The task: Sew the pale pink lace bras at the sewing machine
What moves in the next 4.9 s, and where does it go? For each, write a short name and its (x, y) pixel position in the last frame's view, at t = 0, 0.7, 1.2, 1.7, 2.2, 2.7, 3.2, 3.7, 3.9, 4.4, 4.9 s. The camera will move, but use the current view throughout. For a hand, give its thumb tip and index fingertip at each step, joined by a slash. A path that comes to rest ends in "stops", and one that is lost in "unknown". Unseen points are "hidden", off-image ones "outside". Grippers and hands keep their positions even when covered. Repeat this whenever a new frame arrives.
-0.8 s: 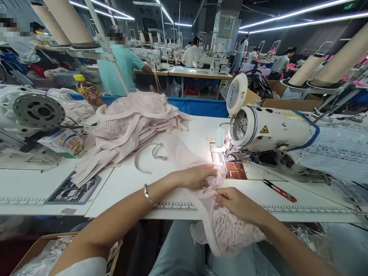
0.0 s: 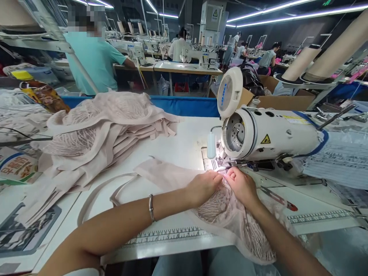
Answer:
left hand: (221, 184)/(219, 185) (216, 185)/(213, 186) (217, 185)/(215, 186) (217, 183)/(216, 183) (218, 183)/(220, 177) (215, 176)/(215, 180) (218, 172)/(217, 173) (219, 168)/(218, 175) (219, 169)/(218, 174) (221, 170)/(218, 176) (218, 169)/(218, 175)
right hand: (225, 175)/(229, 179) (223, 173)/(229, 178) (225, 176)/(220, 170) (226, 178)/(220, 170) (226, 178)/(220, 170) (225, 176)/(228, 178) (223, 171)/(223, 174) stops

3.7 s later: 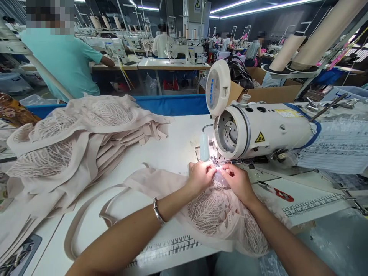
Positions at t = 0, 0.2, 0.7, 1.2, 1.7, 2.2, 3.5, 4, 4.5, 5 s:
right hand: (220, 169)/(220, 171) (220, 169)/(220, 172) (220, 171)/(218, 173) (220, 170)/(220, 173) (220, 171)/(217, 172) (218, 172)/(219, 176) (246, 160)/(247, 155) (241, 161)/(242, 157) (225, 170)/(221, 171) (221, 174)/(218, 178)

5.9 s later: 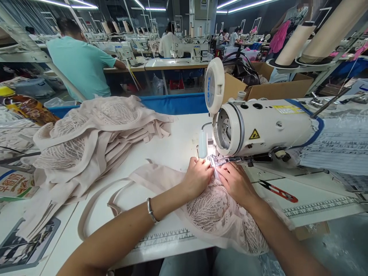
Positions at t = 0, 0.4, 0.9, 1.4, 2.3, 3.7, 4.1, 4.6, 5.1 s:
wooden-handled awl: hidden hidden hidden hidden hidden hidden (247, 189) (232, 185) (228, 181)
left hand: (211, 170)/(209, 175) (212, 173)/(209, 178) (211, 176)/(210, 176) (211, 175)/(212, 172) (210, 174)/(211, 172) (209, 172)/(215, 167) (209, 172)/(216, 168) (209, 173)/(213, 172) (210, 173)/(213, 171)
right hand: (221, 173)/(215, 171) (219, 173)/(214, 170) (218, 170)/(224, 173) (223, 169)/(224, 175) (220, 172)/(216, 166) unknown

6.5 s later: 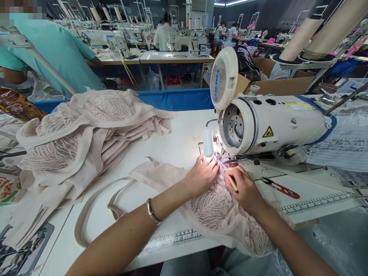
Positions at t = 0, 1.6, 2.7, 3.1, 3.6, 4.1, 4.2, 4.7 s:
pale pink lace bra: (215, 205) (216, 205) (215, 202) (216, 202) (215, 204) (218, 196) (219, 192) (217, 190)
left hand: (213, 170)/(214, 170) (213, 168)/(215, 167) (211, 167)/(214, 166) (208, 165)/(212, 166) (228, 195)/(224, 191) (224, 194)/(226, 184) (223, 192)/(224, 186) (220, 190)/(219, 193)
right hand: (227, 177)/(226, 176) (241, 157)/(240, 158) (228, 171)/(220, 165) (229, 172)/(220, 165) (243, 208)/(249, 217) (234, 180)/(241, 186) (232, 176)/(237, 182) (233, 171)/(222, 164)

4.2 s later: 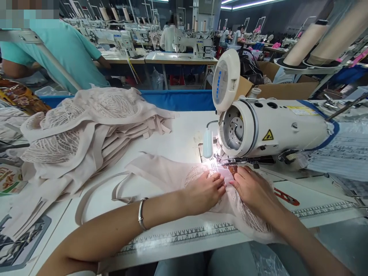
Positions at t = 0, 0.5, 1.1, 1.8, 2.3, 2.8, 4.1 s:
pale pink lace bra: (216, 195) (214, 192) (214, 190) (216, 189) stops
left hand: (221, 194)/(222, 188) (218, 193)/(216, 196) (224, 199)/(214, 194) (224, 197)/(215, 191) (222, 195)/(216, 186) (221, 192)/(214, 187) (224, 196)/(216, 180)
right hand: (230, 178)/(235, 186) (232, 174)/(221, 167) (232, 173)/(220, 167) (233, 175)/(222, 172) (232, 173)/(220, 168) (232, 179)/(234, 181) (238, 179)/(234, 178)

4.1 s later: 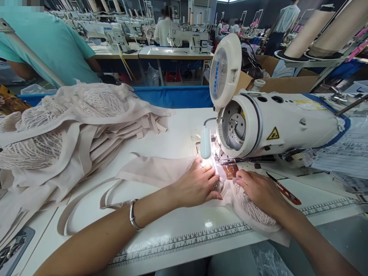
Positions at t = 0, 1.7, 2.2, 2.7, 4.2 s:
pale pink lace bra: (217, 188) (218, 177) (218, 174) (218, 175) (210, 179)
left hand: (224, 198)/(216, 181) (215, 184)/(217, 171) (208, 172)/(211, 173) (207, 166)/(209, 169) (208, 175)/(215, 171)
right hand: (239, 179)/(235, 178) (240, 173)/(222, 167) unknown

